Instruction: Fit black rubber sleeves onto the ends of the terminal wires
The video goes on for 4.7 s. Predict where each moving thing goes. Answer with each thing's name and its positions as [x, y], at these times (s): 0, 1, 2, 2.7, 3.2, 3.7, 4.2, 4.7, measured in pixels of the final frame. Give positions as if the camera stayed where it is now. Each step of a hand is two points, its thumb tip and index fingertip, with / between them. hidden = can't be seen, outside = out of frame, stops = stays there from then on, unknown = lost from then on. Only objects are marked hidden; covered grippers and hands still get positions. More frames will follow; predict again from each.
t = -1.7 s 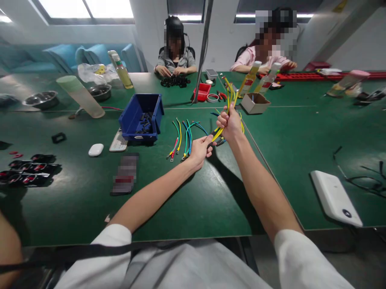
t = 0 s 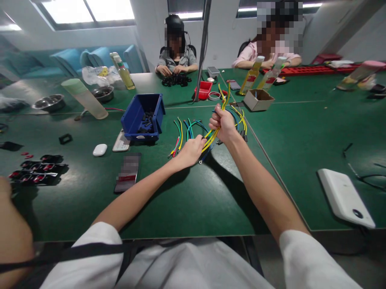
bundle of mostly yellow wires: [218, 124] [220, 126] [190, 129] [187, 139] stops
bundle of green, blue and yellow wires: [224, 120] [224, 120] [224, 120] [234, 123] [233, 123] [236, 112] [213, 121] [217, 128]
left hand: [205, 139]/[203, 145] [193, 140]/[187, 151] [195, 143]/[197, 140] [226, 135]/[225, 135] [227, 127]/[225, 132] [172, 110]/[172, 119] [204, 137]/[202, 139] [156, 126]/[155, 130]
right hand: [213, 103]/[218, 113] [229, 95]/[231, 108] [227, 116]/[228, 116] [234, 129]/[238, 132] [236, 106]/[234, 114] [240, 97]/[242, 109] [214, 107]/[210, 122] [220, 110]/[214, 113]

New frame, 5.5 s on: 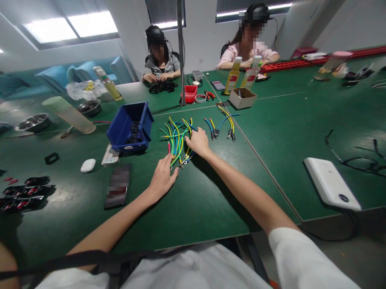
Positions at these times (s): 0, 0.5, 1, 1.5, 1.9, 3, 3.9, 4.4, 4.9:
small bundle of mostly blue wires: [214, 128] [212, 124] [217, 119] [216, 125] [209, 124] [194, 137] [196, 143] [196, 143] hidden
small bundle of yellow wires: [230, 120] [230, 120] [230, 120] [230, 120] [230, 120] [230, 120] [228, 116] [222, 119] [216, 118]
left hand: [176, 167]/[174, 154] [174, 150]/[180, 144] [215, 131]/[214, 128] [211, 131]/[213, 130] [195, 139]/[198, 142] [136, 125]/[135, 123] [228, 142]/[224, 135] [219, 136]/[217, 134] [211, 131]/[210, 135]
right hand: [186, 137]/[192, 133] [208, 121]/[208, 123] [216, 124]/[217, 125] [211, 117]/[212, 120] [218, 102]/[216, 109] [194, 122]/[194, 128] [231, 127]/[235, 126] [218, 130]/[221, 132] [223, 106]/[219, 114]

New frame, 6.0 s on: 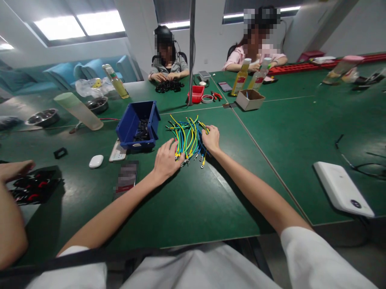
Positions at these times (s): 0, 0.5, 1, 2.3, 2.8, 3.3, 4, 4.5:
pile of multicolored terminal wires: [188, 139] [182, 132] [175, 127] stops
green-yellow ring terminal wire: hidden hidden hidden hidden hidden [205, 146] [211, 146] [215, 147]
left hand: [183, 154]/[179, 142] [191, 153]/[185, 143] [183, 139]/[178, 135] [163, 143]/[166, 140] [165, 151]/[169, 149] [182, 173]/[190, 173] [142, 129]/[141, 125] [147, 136]/[145, 133]
right hand: [204, 131]/[205, 127] [188, 127]/[188, 123] [181, 121]/[183, 114] [193, 144]/[191, 142] [185, 163]/[185, 165] [194, 158]/[196, 158] [200, 155]/[202, 154] [203, 155]/[206, 155]

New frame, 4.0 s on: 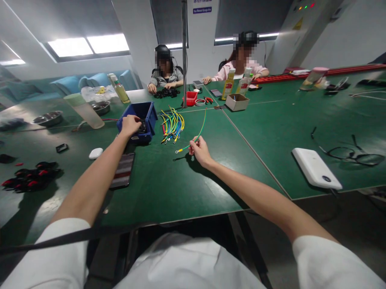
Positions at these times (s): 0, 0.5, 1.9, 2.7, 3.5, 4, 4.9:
left hand: [141, 124]/[140, 121] [145, 132]/[143, 129] [174, 150]/[171, 148] [176, 155]/[178, 152] stops

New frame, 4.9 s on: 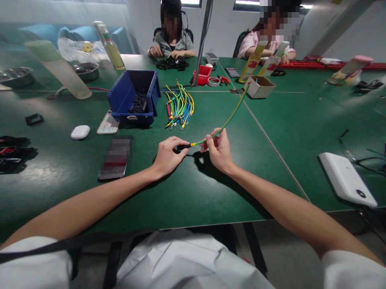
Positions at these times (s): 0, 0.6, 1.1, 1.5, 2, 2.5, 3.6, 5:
green-yellow ring terminal wire: [226, 126] [223, 126] [219, 127] [216, 129] [216, 130] stops
right hand: [207, 137]/[212, 136] [205, 139]/[209, 138] [202, 139]/[207, 139] [200, 139]/[206, 139] stops

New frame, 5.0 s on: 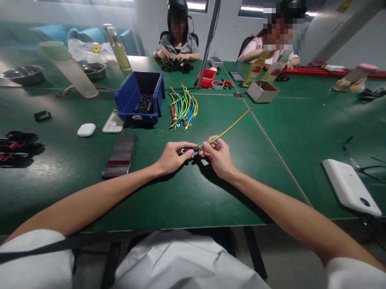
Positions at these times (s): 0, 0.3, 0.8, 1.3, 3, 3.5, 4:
green-yellow ring terminal wire: [221, 135] [222, 134] [220, 129] [223, 126] hidden [237, 104] [236, 105]
black rubber sleeve: [192, 149] [194, 150] [194, 150] [194, 149] hidden [234, 120] [235, 122]
left hand: [195, 153]/[198, 147] [194, 153]/[198, 147] [196, 155]/[199, 149] [196, 156]/[201, 147] [191, 156]/[199, 158] stops
right hand: [203, 143]/[208, 142] [201, 144]/[203, 138] [197, 148]/[204, 129] [201, 145]/[218, 123] unknown

